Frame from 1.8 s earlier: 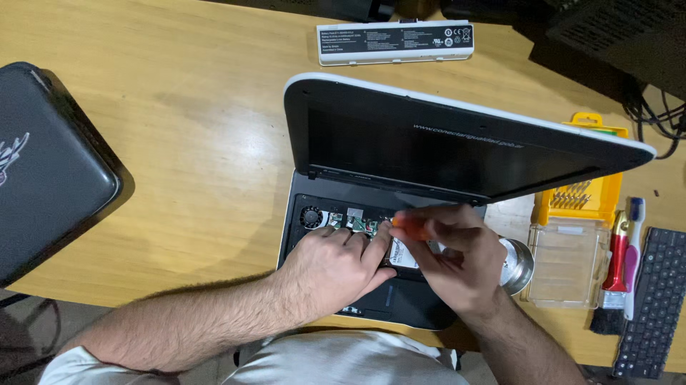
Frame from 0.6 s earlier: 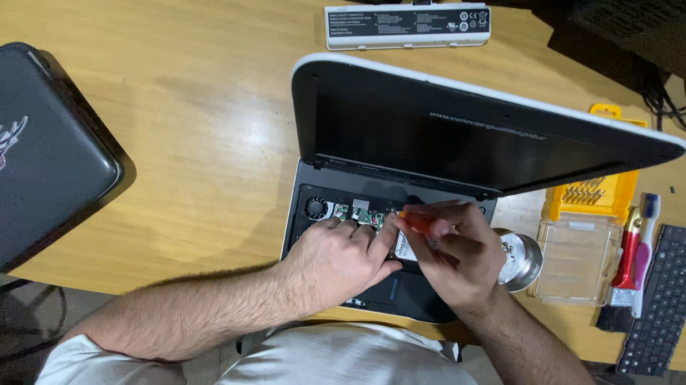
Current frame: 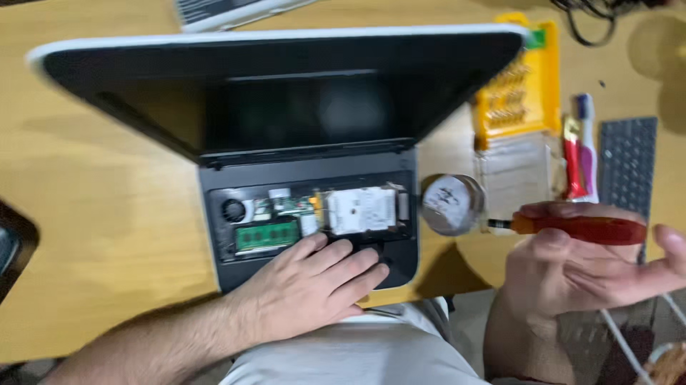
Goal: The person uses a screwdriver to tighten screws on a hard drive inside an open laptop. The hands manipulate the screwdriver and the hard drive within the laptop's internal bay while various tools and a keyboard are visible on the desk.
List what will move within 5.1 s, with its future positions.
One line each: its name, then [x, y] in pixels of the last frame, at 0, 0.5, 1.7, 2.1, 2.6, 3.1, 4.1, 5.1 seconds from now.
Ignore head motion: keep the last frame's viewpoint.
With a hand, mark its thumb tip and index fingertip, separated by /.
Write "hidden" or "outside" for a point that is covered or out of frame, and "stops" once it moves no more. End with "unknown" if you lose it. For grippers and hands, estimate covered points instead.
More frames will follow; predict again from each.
orange and red screwdriver: [568, 228] [578, 225] [552, 219] [542, 223] [542, 224] [502, 195] [506, 193] [511, 201]
left hand: [365, 305]/[382, 266] [364, 276]/[383, 259] [435, 272]/[432, 215] [435, 271]/[429, 218] [434, 266]/[430, 217] [433, 234]/[423, 224] [435, 223]/[424, 209] [436, 223]/[422, 211]
right hand: [571, 228]/[654, 223] [561, 221]/[635, 231] [535, 213]/[602, 228] [518, 221]/[591, 229] [518, 223]/[594, 229] [478, 198]/[497, 184] [480, 203]/[558, 176] [487, 217]/[565, 188]

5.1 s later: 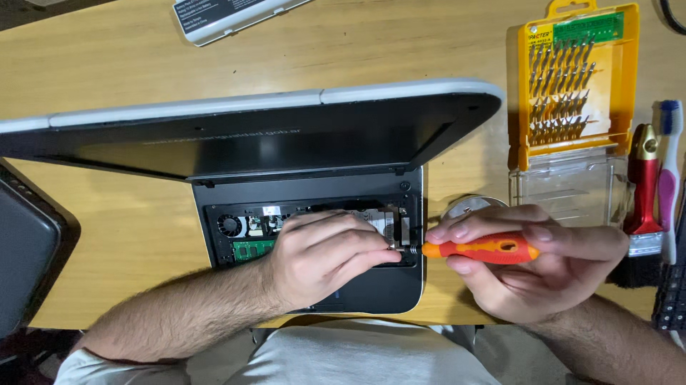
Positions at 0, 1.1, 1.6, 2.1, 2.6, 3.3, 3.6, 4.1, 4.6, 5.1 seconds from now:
orange and red screwdriver: [477, 249] [442, 237] [435, 237] [432, 238] [432, 237] [434, 237] [434, 235] [434, 234] [431, 230] [425, 232]
left hand: [398, 259]/[381, 246] [403, 262]/[392, 238] [405, 265]/[385, 241] [401, 260]/[394, 229] [401, 262]/[393, 219] stops
right hand: [452, 261]/[539, 246] [423, 243]/[468, 240] [421, 240]/[457, 241] [420, 241]/[453, 240] [419, 241]/[453, 239] [419, 240]/[458, 240] [420, 237]/[454, 238] [420, 236]/[456, 238] [415, 236]/[453, 232] [423, 240]/[438, 244]

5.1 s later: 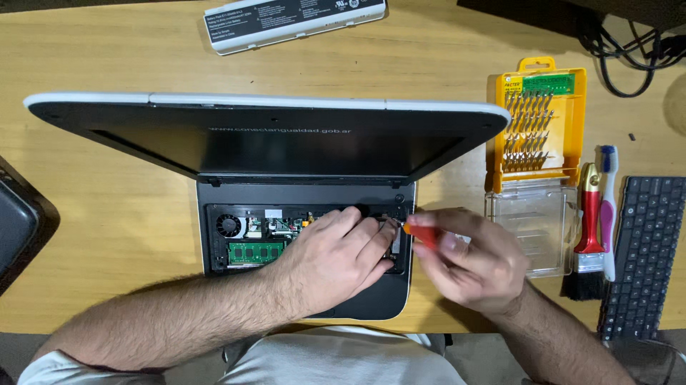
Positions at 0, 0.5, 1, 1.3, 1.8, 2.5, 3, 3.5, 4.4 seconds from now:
left hand: [393, 264]/[389, 228] [393, 263]/[386, 229] [394, 260]/[380, 239] [393, 261]/[387, 229] [393, 261]/[386, 231] [394, 261]/[391, 223] [393, 263]/[392, 224] [393, 261]/[384, 232] [390, 264]/[379, 238]
right hand: [418, 243]/[441, 240] [416, 236]/[452, 226] [420, 233]/[461, 223] [423, 229]/[466, 216] [424, 231]/[462, 228] [409, 241]/[429, 250] [415, 239]/[425, 248] [413, 231]/[437, 249] [404, 237]/[427, 251]

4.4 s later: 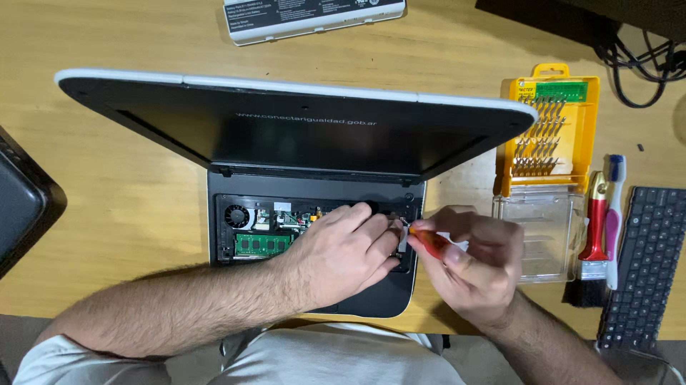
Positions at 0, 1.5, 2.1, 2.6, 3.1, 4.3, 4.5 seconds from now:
right hand: [414, 235]/[440, 248] [416, 236]/[462, 239] [413, 235]/[456, 248] [416, 240]/[423, 230] [423, 231]/[466, 235] [420, 240]/[451, 233] [419, 234]/[460, 243]

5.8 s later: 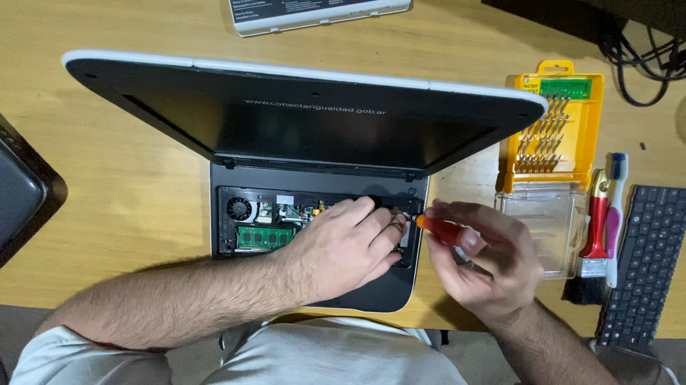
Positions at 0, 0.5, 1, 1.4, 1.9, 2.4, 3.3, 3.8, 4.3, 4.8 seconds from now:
orange and red screwdriver: [439, 229] [434, 223] [432, 228] [435, 227] [429, 229] [575, 253] [532, 237] [528, 242] [471, 241] [466, 243]
left hand: [401, 257]/[399, 223] [400, 255]/[396, 224] [399, 254]/[394, 226] [398, 255]/[396, 225] [398, 256]/[393, 225] [402, 257]/[406, 225] [403, 253]/[402, 228] [406, 250]/[414, 230] [410, 249]/[407, 245] [411, 257]/[404, 247]
right hand: [433, 231]/[462, 234] [430, 225]/[452, 220] [426, 231]/[447, 231] [424, 229]/[444, 234] [420, 230]/[440, 236] [563, 263]/[679, 284] [512, 232]/[580, 242] [517, 248]/[591, 241] [463, 243]/[517, 230] [456, 247]/[512, 235]

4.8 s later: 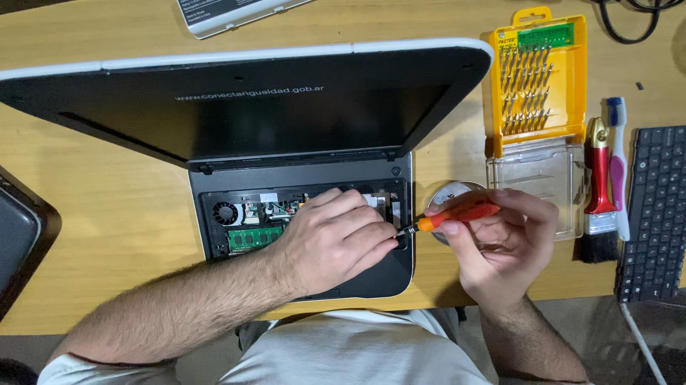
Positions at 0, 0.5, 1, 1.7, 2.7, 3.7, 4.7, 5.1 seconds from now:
orange and red screwdriver: [452, 216] [458, 221] [457, 228] [435, 246] [428, 248] stops
left hand: [398, 238]/[390, 228] [396, 235]/[383, 232] [398, 240]/[385, 227] [391, 270]/[375, 254] [383, 285]/[368, 253] [390, 282]/[374, 249] [390, 283]/[379, 244] [387, 285]/[382, 242]
right hand: [443, 221]/[497, 200] [453, 227]/[513, 208] [449, 235]/[516, 220] [423, 254]/[467, 244] [414, 254]/[453, 244] [413, 258]/[450, 247] [414, 253]/[451, 253] [415, 250]/[449, 248]

